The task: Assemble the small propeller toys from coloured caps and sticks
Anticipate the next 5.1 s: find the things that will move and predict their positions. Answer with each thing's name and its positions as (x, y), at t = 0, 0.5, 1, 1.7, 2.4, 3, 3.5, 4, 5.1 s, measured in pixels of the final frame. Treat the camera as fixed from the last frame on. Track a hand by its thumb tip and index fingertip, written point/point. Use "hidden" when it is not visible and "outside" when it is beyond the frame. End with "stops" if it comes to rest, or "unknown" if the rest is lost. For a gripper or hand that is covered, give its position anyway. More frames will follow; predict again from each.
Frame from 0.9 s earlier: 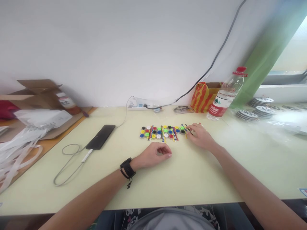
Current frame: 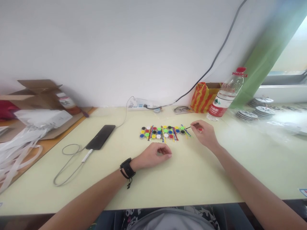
black propeller stick: (191, 127) (191, 128) (189, 132) (190, 130) (191, 134) (189, 132) (192, 132) (192, 131) (193, 135)
black cap: (183, 132) (183, 132) (183, 132) (183, 133) (185, 137) (183, 135) (186, 134) (185, 134) (181, 154)
right hand: (192, 127)/(192, 127) (189, 130)/(189, 130) (189, 132)/(188, 133) (191, 131)/(190, 131) (190, 134)/(191, 136) (190, 131)/(190, 133) (193, 131)/(193, 134) (191, 131)/(190, 133) (191, 134)/(192, 137)

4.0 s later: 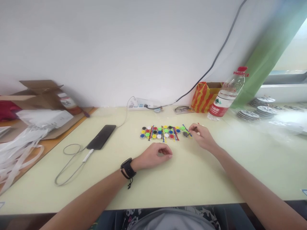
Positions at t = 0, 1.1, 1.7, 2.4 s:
black propeller stick: (192, 131) (194, 135) (188, 146) (183, 141)
black cap: (186, 134) (181, 154) (182, 158) (169, 154)
left hand: (172, 157)/(172, 157) (174, 158)/(172, 149) (178, 171)/(180, 147) (176, 163)/(177, 157)
right hand: (191, 131)/(191, 133) (192, 134)/(192, 137) (185, 146)/(186, 149) (185, 139)/(182, 144)

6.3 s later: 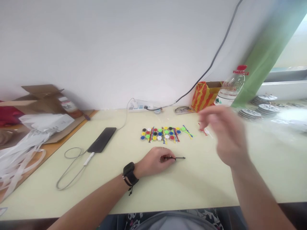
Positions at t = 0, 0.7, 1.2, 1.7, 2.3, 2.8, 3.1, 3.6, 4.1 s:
black propeller stick: (175, 158) (172, 153) stops
left hand: (174, 161)/(175, 162) (173, 157)/(173, 156) (173, 156)/(173, 154) (172, 158)/(172, 157) (168, 148)/(170, 144) (165, 145)/(169, 143) stops

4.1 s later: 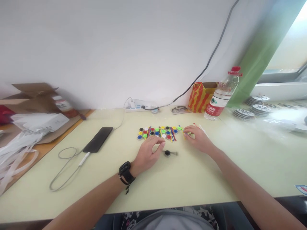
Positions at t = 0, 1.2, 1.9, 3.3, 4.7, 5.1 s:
black propeller stick: (167, 153) (167, 153) (169, 154) (196, 127) (195, 134) (195, 134)
black cap: (167, 153) (167, 153) (169, 155) hidden (194, 134) (194, 134)
green propeller stick: (185, 132) (185, 132) (187, 145) hidden (164, 146) (164, 151)
green cap: (179, 129) (179, 129) (181, 146) (177, 151) (165, 149) (167, 150)
left hand: (163, 144)/(165, 145) (164, 145)/(165, 145) (168, 154)/(170, 155) (170, 157)/(175, 146) (171, 152)/(169, 149) (172, 155)/(172, 151)
right hand: (185, 135)/(183, 135) (185, 135)/(186, 140) (182, 138)/(195, 148) (197, 130)/(198, 133) (173, 151)/(171, 145) (171, 154)/(171, 150)

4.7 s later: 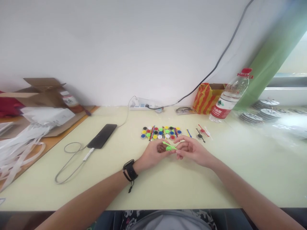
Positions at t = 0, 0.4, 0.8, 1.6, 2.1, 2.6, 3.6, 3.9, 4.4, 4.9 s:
green propeller stick: (170, 146) (169, 151) (169, 150) (173, 150) (173, 153) (173, 148) (171, 142) stops
left hand: (175, 153)/(173, 149) (176, 155)/(176, 151) (175, 153)/(175, 151) (174, 156)/(171, 154) (175, 155)/(174, 153) (172, 148)/(170, 143) (171, 146)/(168, 142) stops
right hand: (177, 152)/(176, 145) (175, 155)/(175, 150) (174, 154)/(177, 154) (180, 149)/(177, 150) (179, 147)/(177, 145) (181, 145)/(177, 132) (195, 135)/(193, 135) (194, 138)/(192, 139) (193, 136)/(192, 134) (189, 137)/(186, 138)

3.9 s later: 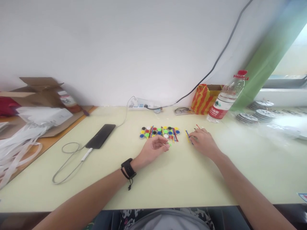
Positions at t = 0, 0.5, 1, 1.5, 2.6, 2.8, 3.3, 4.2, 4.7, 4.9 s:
green propeller stick: (170, 142) (169, 142) (168, 142) (168, 141) (168, 143) (170, 143) (173, 146) (194, 132) stops
green cap: (169, 143) (168, 143) hidden hidden (167, 142) (170, 143) (173, 147) (193, 133) stops
blue propeller stick: (189, 137) (189, 132) (185, 134) (186, 136) (181, 146) (180, 147) (182, 148) (198, 135) (194, 129) (180, 134)
blue cap: (177, 132) (177, 132) (177, 132) (179, 133) (167, 158) (167, 158) (167, 158) (168, 155) (170, 150) (168, 148)
left hand: (169, 146)/(167, 143) (169, 145)/(167, 142) (169, 144)/(166, 141) (169, 144)/(166, 142) (168, 144)/(165, 141) (170, 147)/(167, 143) (173, 154)/(171, 145) (173, 160)/(172, 157) (172, 154)/(173, 150) (171, 152)/(172, 148)
right hand: (192, 138)/(190, 139) (191, 135)/(190, 134) (187, 137)/(184, 138) (189, 139)/(185, 137) (177, 149)/(177, 148) (174, 150)/(175, 148) (174, 148)/(177, 152) (196, 137)/(197, 139) (193, 132)/(189, 134) (182, 139)/(175, 135)

